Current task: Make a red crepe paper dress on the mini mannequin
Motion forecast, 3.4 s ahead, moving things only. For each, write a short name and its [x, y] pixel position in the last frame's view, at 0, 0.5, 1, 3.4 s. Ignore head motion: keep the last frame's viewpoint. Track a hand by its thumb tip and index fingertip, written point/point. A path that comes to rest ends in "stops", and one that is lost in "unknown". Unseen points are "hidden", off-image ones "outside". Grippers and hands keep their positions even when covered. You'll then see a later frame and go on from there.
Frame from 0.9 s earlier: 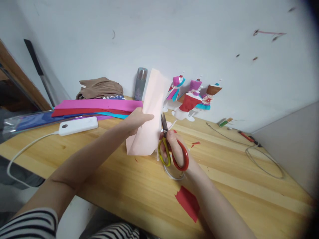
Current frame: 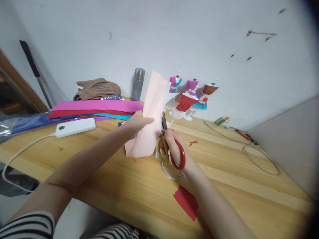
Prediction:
pale pink crepe paper sheet: [151, 116] [152, 121] [152, 124] [154, 123]
left hand: [157, 122]/[158, 118] [162, 125]/[161, 120] [162, 126]/[162, 121] [165, 127]/[163, 123]
right hand: [164, 129]/[163, 144] [161, 131]/[160, 139] [161, 131]/[161, 138] unknown

